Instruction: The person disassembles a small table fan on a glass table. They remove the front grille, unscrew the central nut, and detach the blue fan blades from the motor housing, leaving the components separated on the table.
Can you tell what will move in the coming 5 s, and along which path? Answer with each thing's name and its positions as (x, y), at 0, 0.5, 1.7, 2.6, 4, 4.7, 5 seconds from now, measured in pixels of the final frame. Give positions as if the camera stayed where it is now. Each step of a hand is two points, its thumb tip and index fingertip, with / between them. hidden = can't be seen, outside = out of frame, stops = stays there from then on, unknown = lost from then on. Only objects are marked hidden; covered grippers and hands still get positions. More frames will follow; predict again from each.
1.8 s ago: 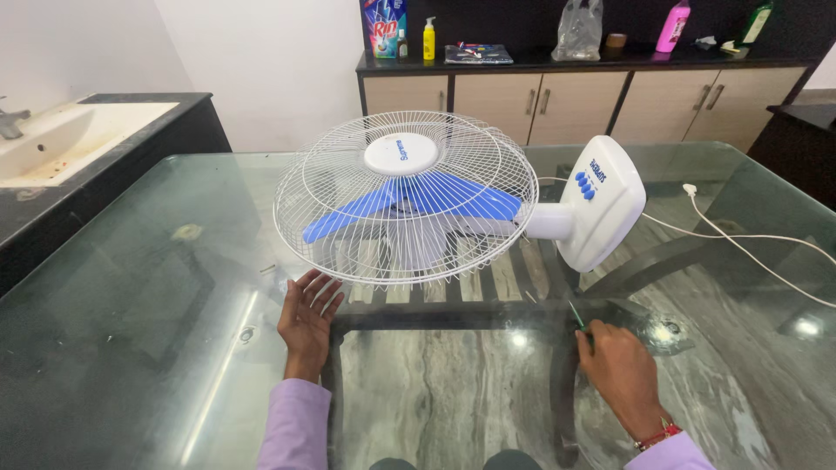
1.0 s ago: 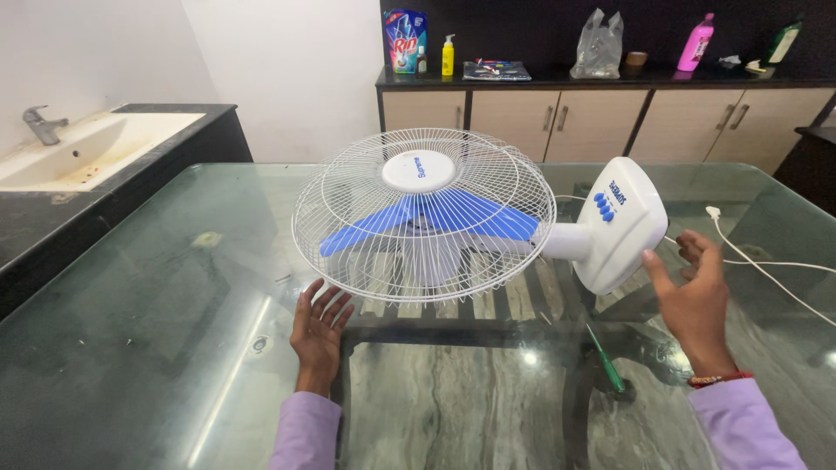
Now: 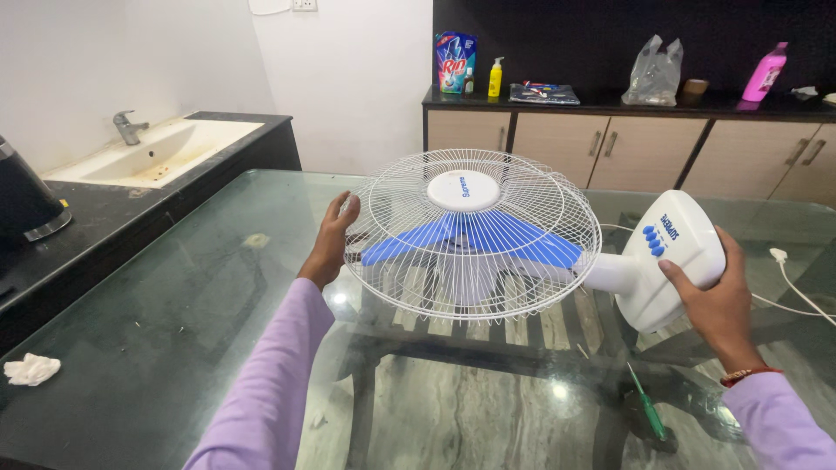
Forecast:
white table fan with blue blades: (520, 260) (519, 261) (502, 264) (495, 252) stops
white front grille with logo cap: (465, 206) (460, 211) (448, 216) (444, 215) stops
left hand: (356, 196)/(350, 189) (356, 211)/(341, 200) (345, 223)/(326, 216) (347, 233)/(320, 229) (334, 203)/(339, 215) (335, 206)/(336, 220) (334, 208)/(335, 221)
right hand: (664, 266)/(717, 231) (660, 265)/(704, 229) (640, 252)/(679, 213) (620, 241)/(678, 192) (555, 232)/(576, 226) (541, 235)/(571, 221) (543, 237)/(551, 222)

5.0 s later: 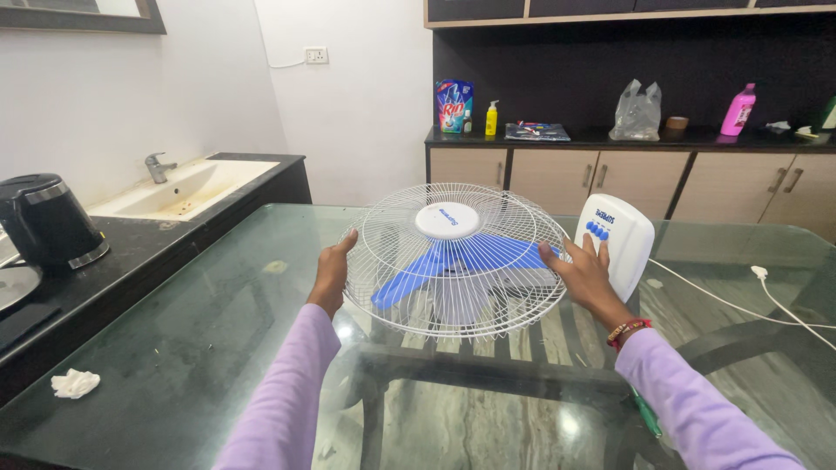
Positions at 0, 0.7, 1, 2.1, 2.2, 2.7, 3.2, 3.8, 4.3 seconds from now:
white front grille with logo cap: (448, 236) (462, 222) (493, 218) (676, 269) (684, 276) (798, 275) outside (816, 300) (819, 313)
left hand: (353, 234)/(351, 247) (355, 221)/(336, 231) (377, 220)/(352, 226) (523, 273)/(491, 235) (519, 266)/(492, 234) (534, 307)/(507, 262) (523, 297)/(510, 268) (509, 308)/(497, 275) (432, 299)/(413, 265)
right hand: (543, 257)/(550, 245) (582, 233)/(590, 215) (629, 238)/(629, 229) outside/(815, 347) outside/(825, 357) outside outside outside (824, 401)/(834, 386)

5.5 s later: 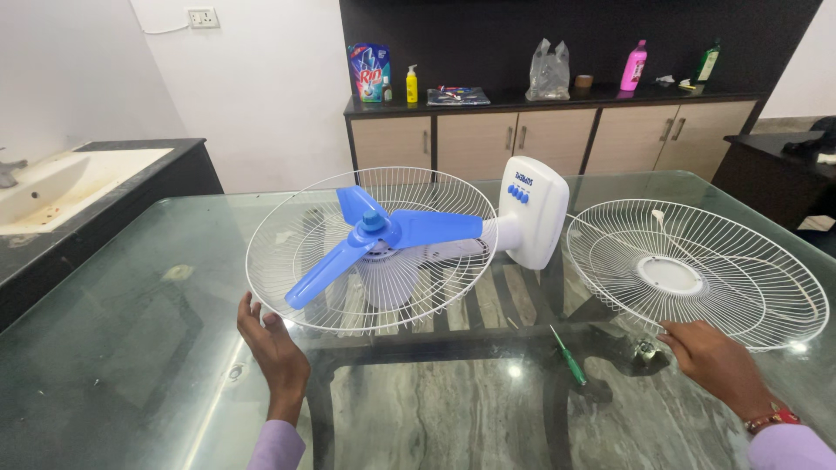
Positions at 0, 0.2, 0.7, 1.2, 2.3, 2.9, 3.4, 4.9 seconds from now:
left hand: (266, 313)/(246, 293) (272, 317)/(252, 299) (286, 321)/(265, 304) (291, 325)/(278, 311) (269, 338)/(266, 331) (217, 337)/(201, 328) (396, 225)/(334, 184) (399, 243)/(356, 215)
right hand: (659, 341)/(665, 331) (656, 332)/(668, 317) (615, 296)/(620, 282) (555, 281)/(555, 268) (581, 290)/(584, 277) (576, 290)/(579, 278) (573, 293)/(571, 285) (540, 209)/(556, 176)

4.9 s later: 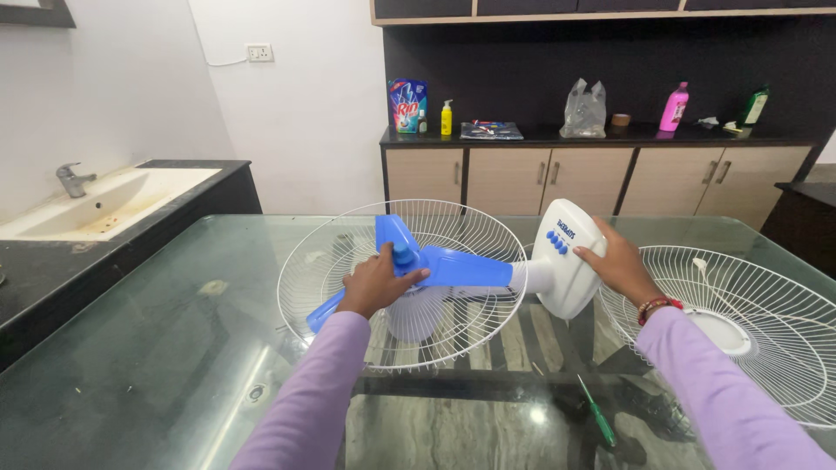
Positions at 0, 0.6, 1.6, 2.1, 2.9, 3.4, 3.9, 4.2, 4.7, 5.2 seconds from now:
white table fan with blue blades: (451, 278) (455, 282) (466, 293) (467, 298) (470, 291) (468, 290) (459, 290) (458, 290) (465, 293) (465, 296)
left hand: (428, 274)/(388, 243) (409, 289)/(389, 255) (412, 312)/(395, 269) (420, 323)/(397, 276) (427, 325)/(405, 281) (425, 326)/(404, 281) (416, 323)/(395, 280) (414, 322)/(393, 278) (426, 337)/(393, 283) (411, 403)/(366, 353)
right hand: (574, 250)/(593, 217) (588, 272)/(604, 249) (608, 309)/(630, 286) (613, 329)/(638, 307) (606, 338)/(628, 319) (593, 343)/(611, 326) (589, 353)/(611, 330) (586, 353)/(604, 331) (634, 378)/(645, 357) (625, 431)/(633, 411)

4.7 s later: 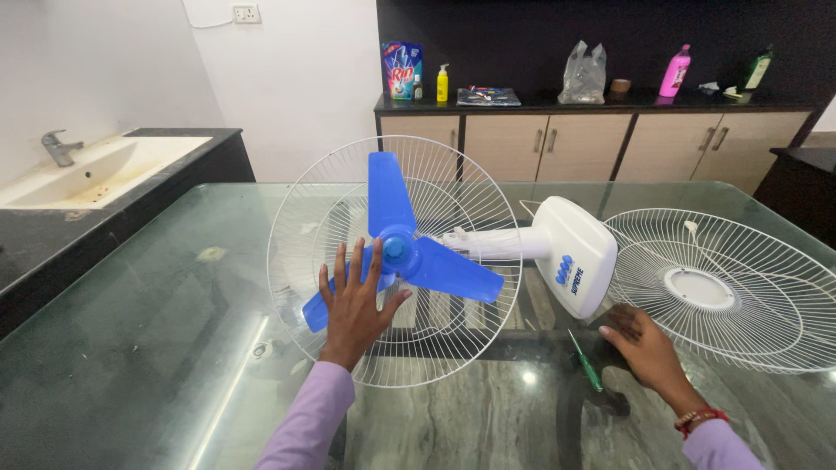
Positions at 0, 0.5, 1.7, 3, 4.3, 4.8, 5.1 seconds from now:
left hand: (409, 293)/(377, 242) (395, 352)/(351, 307) (305, 313)/(265, 298) (367, 299)/(300, 238) (321, 288)/(267, 262) (331, 293)/(270, 263) (348, 309)/(285, 276)
right hand: (605, 329)/(616, 310) (594, 376)/(603, 359) (645, 376)/(666, 360) (584, 267)/(608, 225) (508, 304)/(532, 265) (516, 303)/(534, 268) (523, 294)/(535, 260)

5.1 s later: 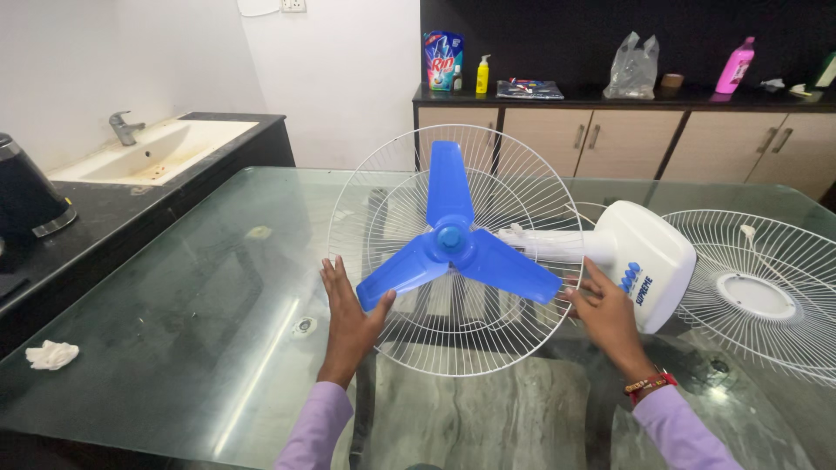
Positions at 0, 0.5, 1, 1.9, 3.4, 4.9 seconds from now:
left hand: (393, 294)/(335, 258) (390, 286)/(348, 253) (460, 259)/(447, 232) (466, 246)/(449, 231) (464, 246)/(453, 225) (468, 248)/(446, 240)
right hand: (570, 292)/(586, 258) (569, 299)/(585, 268) (545, 295)/(549, 274) (555, 292)/(559, 271) (480, 280)/(498, 243) (482, 280)/(498, 245)

